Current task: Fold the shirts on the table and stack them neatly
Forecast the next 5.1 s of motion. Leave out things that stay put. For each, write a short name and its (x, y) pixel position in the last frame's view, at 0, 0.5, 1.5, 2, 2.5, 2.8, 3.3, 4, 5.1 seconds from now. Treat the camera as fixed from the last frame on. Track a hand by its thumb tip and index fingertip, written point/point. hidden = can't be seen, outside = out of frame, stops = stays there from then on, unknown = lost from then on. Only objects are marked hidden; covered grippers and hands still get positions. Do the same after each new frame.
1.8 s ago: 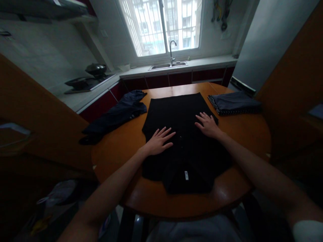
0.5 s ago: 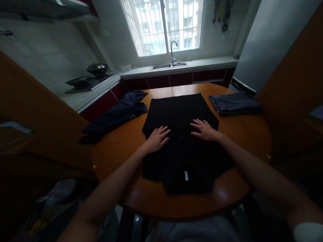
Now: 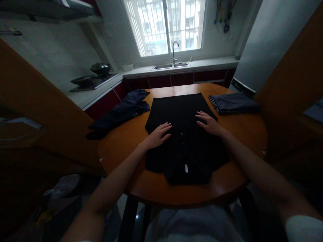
left hand: (170, 135)/(173, 127) (174, 160)/(176, 156) (176, 157)/(176, 161) (172, 162)/(178, 157) (171, 163)/(178, 158) (170, 163)/(178, 160) (170, 161)/(179, 163) (170, 161)/(179, 161) (178, 173)/(181, 157)
right hand: (198, 122)/(194, 116) (201, 158)/(194, 156) (199, 165)/(193, 162) stops

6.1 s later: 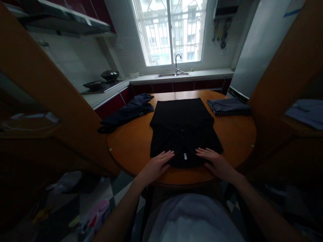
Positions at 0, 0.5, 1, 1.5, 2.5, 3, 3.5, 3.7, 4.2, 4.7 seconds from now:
left hand: (169, 164)/(176, 155) (168, 163)/(175, 159) (171, 150)/(174, 148) (170, 147)/(172, 144) (165, 155)/(178, 147) (159, 159)/(174, 150) (190, 160)/(188, 145) (188, 159)/(184, 144) (185, 157)/(180, 144) (172, 147)/(177, 142)
right hand: (206, 162)/(195, 155) (206, 161)/(198, 158) (201, 148)/(198, 145) (201, 146)/(200, 143) (203, 152)/(191, 146) (208, 155)/(195, 147) (187, 155)/(185, 143) (188, 156)/(186, 142) (196, 148)/(194, 137) (212, 151)/(213, 153)

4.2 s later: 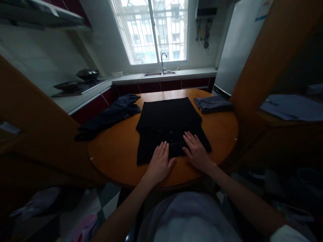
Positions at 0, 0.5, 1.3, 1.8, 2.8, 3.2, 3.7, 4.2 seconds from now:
left hand: (174, 158)/(169, 145) (161, 149)/(165, 143) (174, 158)/(175, 146) (174, 160)/(173, 145) (173, 160)/(174, 147) (173, 160)/(173, 147) (173, 158)/(172, 147) (154, 154)/(166, 146)
right hand: (185, 147)/(182, 137) (200, 149)/(201, 151) (181, 156)/(178, 144) (183, 156)/(183, 142) (183, 155)/(185, 141) (180, 155)/(177, 143) (181, 153)/(177, 144) (196, 147)/(184, 143)

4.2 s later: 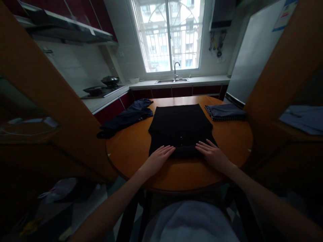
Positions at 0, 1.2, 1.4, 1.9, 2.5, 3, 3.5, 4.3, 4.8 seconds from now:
black polo shirt: (181, 132) (181, 134) (182, 137) (183, 142) (181, 131) (181, 129) stops
left hand: (165, 156)/(176, 149) (155, 161)/(162, 158) (153, 167)/(159, 163) (149, 174)/(153, 171) (160, 129)/(158, 130) (162, 125)/(160, 126) (161, 125)/(160, 124) (180, 135)/(181, 128) (164, 132)/(163, 126)
right hand: (206, 153)/(194, 148) (217, 157)/(208, 155) (220, 162)/(211, 160) (227, 167)/(215, 163) (203, 125)/(204, 127) (199, 123)/(199, 125) (199, 123)/(199, 124) (180, 133)/(179, 126) (197, 126)/(200, 122)

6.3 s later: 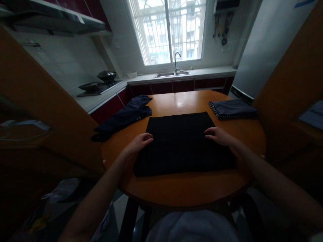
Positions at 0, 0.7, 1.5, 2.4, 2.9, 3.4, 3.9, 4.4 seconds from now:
left hand: (154, 140)/(153, 139) (156, 136)/(154, 137) (164, 150)/(160, 139) (140, 170)/(138, 172) (177, 148)/(178, 138) (149, 140)/(150, 134) (148, 168)/(152, 155) (147, 132)/(147, 128)
right hand: (206, 136)/(204, 135) (203, 131)/(203, 131) (202, 143)/(203, 133) (233, 159)/(233, 163) (187, 145)/(186, 136) (208, 137)/(209, 130) (227, 155)/(222, 145) (224, 129)/(219, 127)

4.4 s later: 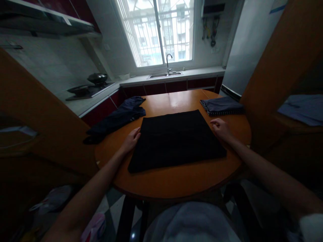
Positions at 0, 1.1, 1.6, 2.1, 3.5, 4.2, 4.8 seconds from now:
black polo shirt: (175, 139) (177, 145) (176, 141) (176, 146) (179, 148) stops
left hand: (142, 132)/(141, 128) (145, 120)/(144, 116) (142, 121)/(143, 120) (130, 140)/(132, 139) (127, 169)/(130, 170) (178, 143)/(180, 133) (183, 147)/(181, 134)
right hand: (214, 124)/(209, 123) (196, 113)/(198, 109) (198, 112)/(199, 113) (213, 129)/(211, 129) (227, 150)/(224, 150) (179, 143)/(176, 132) (193, 138)/(199, 130)

